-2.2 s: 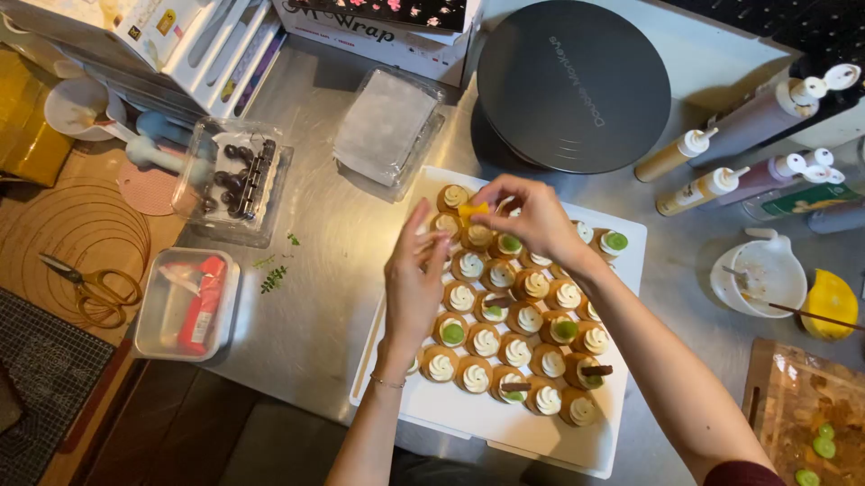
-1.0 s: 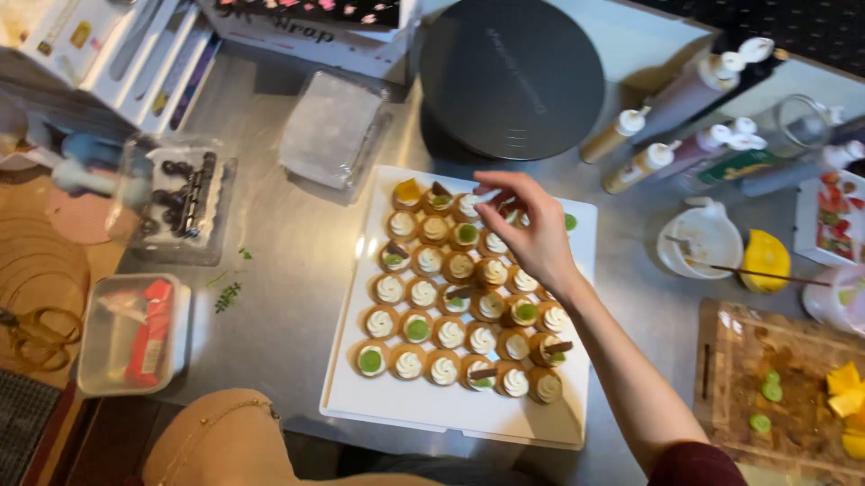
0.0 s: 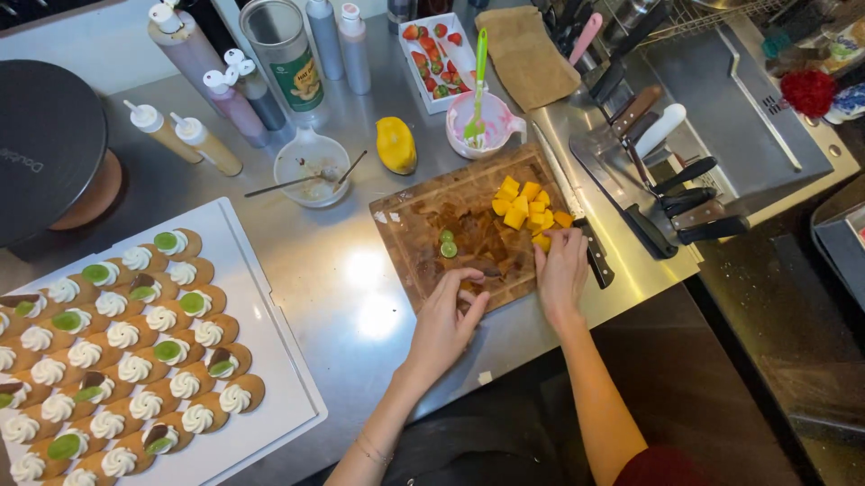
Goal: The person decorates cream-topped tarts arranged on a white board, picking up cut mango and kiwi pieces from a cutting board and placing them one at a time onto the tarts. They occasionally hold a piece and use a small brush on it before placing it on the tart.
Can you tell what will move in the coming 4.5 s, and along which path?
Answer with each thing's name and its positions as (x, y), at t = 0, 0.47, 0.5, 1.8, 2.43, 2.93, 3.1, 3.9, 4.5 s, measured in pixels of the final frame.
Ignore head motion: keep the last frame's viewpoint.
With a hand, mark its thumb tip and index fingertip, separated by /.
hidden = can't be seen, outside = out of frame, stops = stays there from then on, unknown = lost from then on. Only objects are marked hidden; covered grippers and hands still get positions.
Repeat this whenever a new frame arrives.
thin brown-handled brush: (350, 169) (350, 169) (350, 169) (327, 168) (310, 231) (319, 226) (338, 208) (360, 164) (360, 164)
mango piece: hidden hidden hidden (254, 313) (249, 307) (242, 319) (240, 318) (133, 367) (27, 383)
left hand: (487, 298)/(479, 278) (508, 276)/(503, 265) (509, 277)/(505, 265) (270, 315)/(249, 288) (270, 309)/(253, 279) (263, 323)/(242, 291) (260, 324)/(237, 290) (112, 381)/(121, 346) (20, 402)/(6, 373)
right hand: (536, 248)/(548, 234) (536, 254)/(541, 239) (539, 254)/(544, 240) (318, 159)/(325, 163) (284, 227)/(289, 238) (284, 227)/(291, 236) (316, 199)/(319, 211) (355, 189)/(376, 191) (36, 384)/(21, 364)

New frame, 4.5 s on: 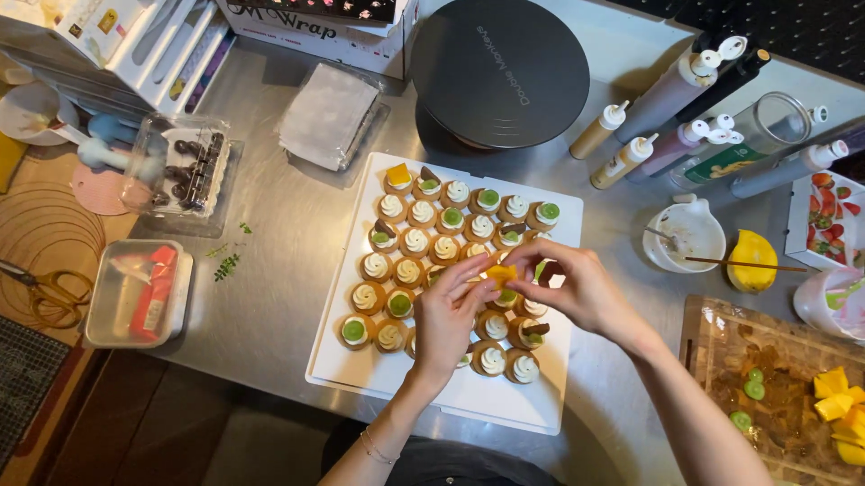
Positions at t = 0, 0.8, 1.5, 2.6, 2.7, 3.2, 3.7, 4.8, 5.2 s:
thin brown-handled brush: (742, 265) (742, 265) (742, 265) (742, 265) (742, 265) (742, 265) (742, 265) (815, 472) (835, 459)
mango piece: (501, 274) (514, 206) stops
mango piece: hidden hidden hidden (853, 425) (845, 433) outside (804, 419) (649, 350) (656, 352)
left hand: (489, 283)/(487, 255) (387, 258)/(381, 237) (385, 268)/(380, 250) (810, 467)/(804, 444) (823, 466)/(818, 443) (755, 466)/outside (803, 414)/(804, 399) (634, 352)/(645, 322) (642, 354)/(656, 327)
right hand: (515, 283)/(511, 260) (521, 210)/(519, 195) (542, 191)/(548, 189) (840, 433)/outside (837, 443)/(860, 433) outside (791, 341)/(807, 319) outside/(812, 457) outside/(839, 452)

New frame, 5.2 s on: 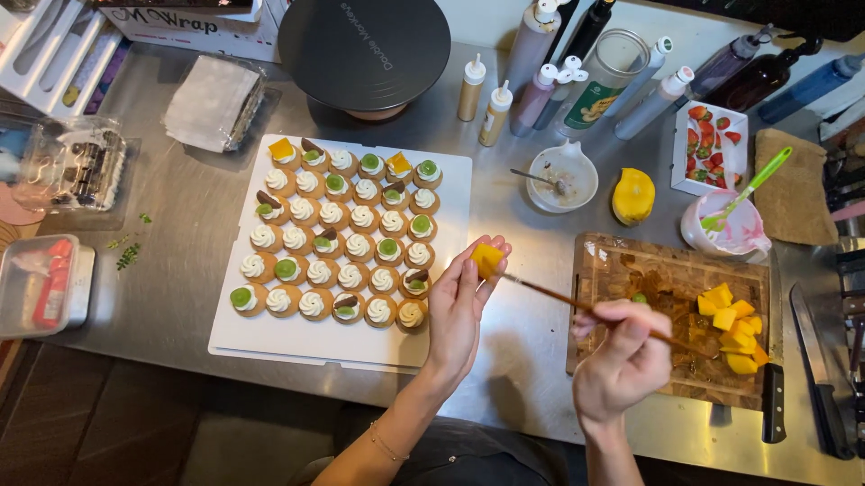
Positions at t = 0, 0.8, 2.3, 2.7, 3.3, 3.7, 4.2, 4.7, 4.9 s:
thin brown-handled brush: (601, 315) (611, 207) stops
mango piece: (487, 259) (429, 270) (310, 182) stops
mango piece: hidden hidden hidden hidden hidden hidden hidden (743, 379) (658, 329)
left hand: (468, 260)/(490, 240) (416, 279)/(430, 260) (173, 256)/(180, 243) (162, 257)/(175, 241) (461, 279)/(475, 272) (590, 331)/(600, 324) (661, 347)/(663, 336) (731, 375)/(730, 360) (648, 332)/(653, 317)
right hand: (634, 325)/(606, 309) (584, 210)/(597, 216) (309, 182)/(312, 167) (302, 157)/(307, 137) (753, 386)/(768, 384) (749, 336)/(787, 331) (736, 367)/(752, 353) (746, 394)/(786, 350) (680, 321)/(700, 291)

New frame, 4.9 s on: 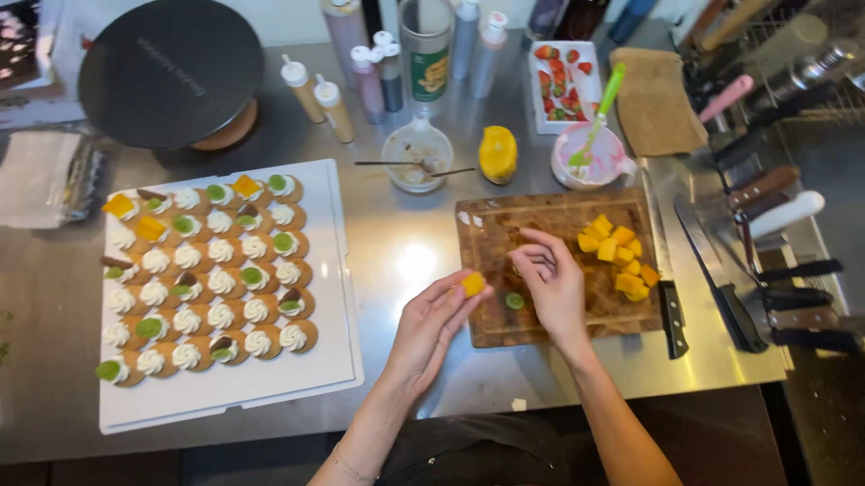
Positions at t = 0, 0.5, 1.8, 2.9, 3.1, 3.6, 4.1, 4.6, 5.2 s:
thin brown-handled brush: (450, 173) (421, 160) (314, 253) (445, 180) stops
mango piece: (473, 283) (316, 295) (269, 263) (222, 305) (198, 301) (158, 237) (186, 244) (174, 247) (180, 256)
left hand: (458, 290)/(472, 273) (283, 311)/(298, 288) (221, 286)/(239, 257) (180, 325)/(191, 295) (153, 322)/(164, 291) (112, 255)/(113, 235) (141, 257)/(140, 243) (129, 260)/(131, 266) (212, 305)/(238, 285)
right hand: (507, 268)/(517, 234) (413, 153)/(421, 160) (311, 250)/(317, 246) (434, 198)/(458, 190) (289, 253)/(294, 239) (126, 253)/(128, 237) (172, 250)/(164, 236) (153, 248)/(143, 230) (587, 313)/(572, 297)

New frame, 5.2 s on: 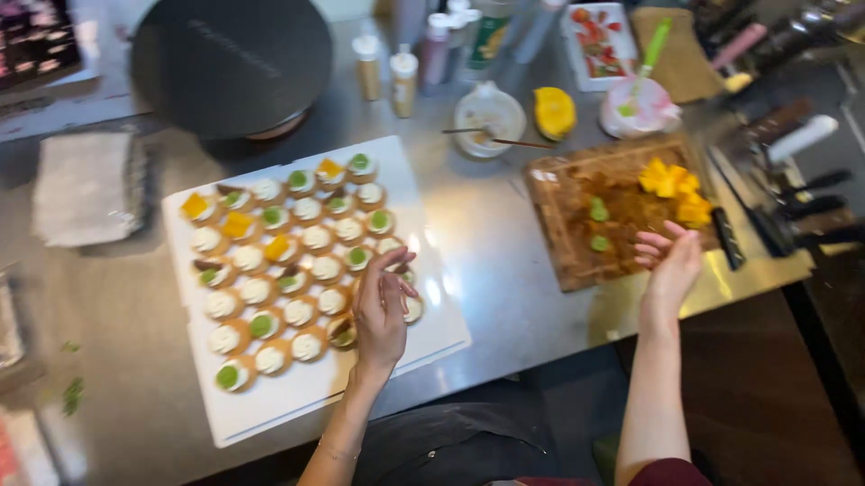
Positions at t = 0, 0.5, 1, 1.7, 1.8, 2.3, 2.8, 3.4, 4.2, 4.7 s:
thin brown-handled brush: (520, 143) (520, 143) (520, 143) (516, 140) (517, 119) (686, 120) (718, 123) (724, 115) (554, 116) (554, 116)
mango piece: hidden (710, 209) (706, 190) (552, 204) (543, 205) (586, 191) (596, 204) (601, 206) (487, 244) (437, 294)
left hand: (392, 272)/(402, 252) (591, 274)/(588, 262) (668, 224)/(661, 211) (566, 207)/(550, 192) (557, 209)/(540, 192) (607, 200)/(586, 178) (615, 209)/(602, 183) (623, 213)/(605, 185) (495, 254)/(475, 225) (445, 316)/(443, 291)
right hand: (693, 232)/(667, 225) (705, 213)/(728, 197) (709, 198)/(718, 186) (524, 136)/(516, 134) (524, 114)/(518, 117) (746, 81)/(708, 108) (772, 85)/(732, 113) (790, 72)/(748, 109) (530, 154)/(542, 162) (452, 305)/(409, 288)

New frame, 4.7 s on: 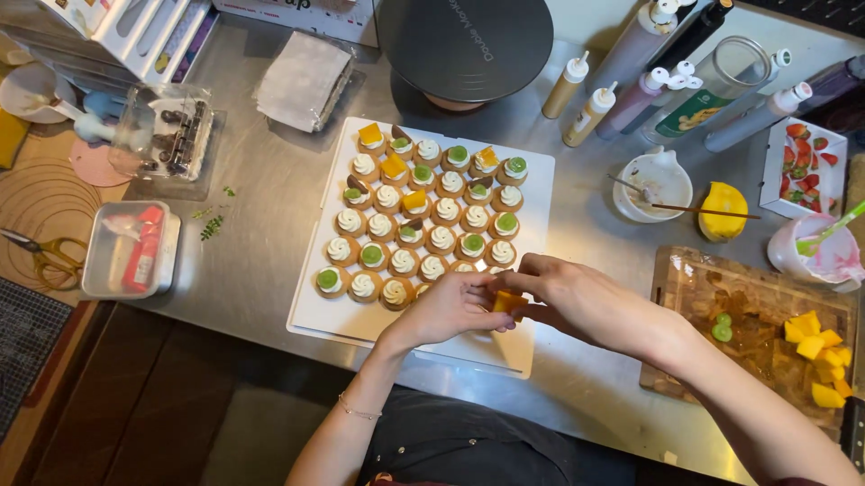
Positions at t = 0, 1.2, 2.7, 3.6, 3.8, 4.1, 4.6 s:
thin brown-handled brush: (703, 211) (703, 211) (703, 211) (703, 211) (703, 211) (703, 211) (738, 198)
mango piece: (508, 301) (475, 201) (482, 216) stops
mango piece: (826, 396) (826, 396) (826, 396) outside (839, 403) (697, 344) (592, 316)
left hand: (504, 324)/(513, 302) (299, 231)/(301, 213) (429, 268)/(469, 269) (721, 386)/(718, 381) (789, 385)/(784, 378) (724, 360)/(718, 340) (621, 332)/(602, 304)
right hand: (520, 316)/(491, 280) (475, 211)/(485, 195) (816, 426)/(785, 402) (864, 417)/outside (845, 414)/outside (778, 334)/(774, 303) (748, 190)/(727, 197)

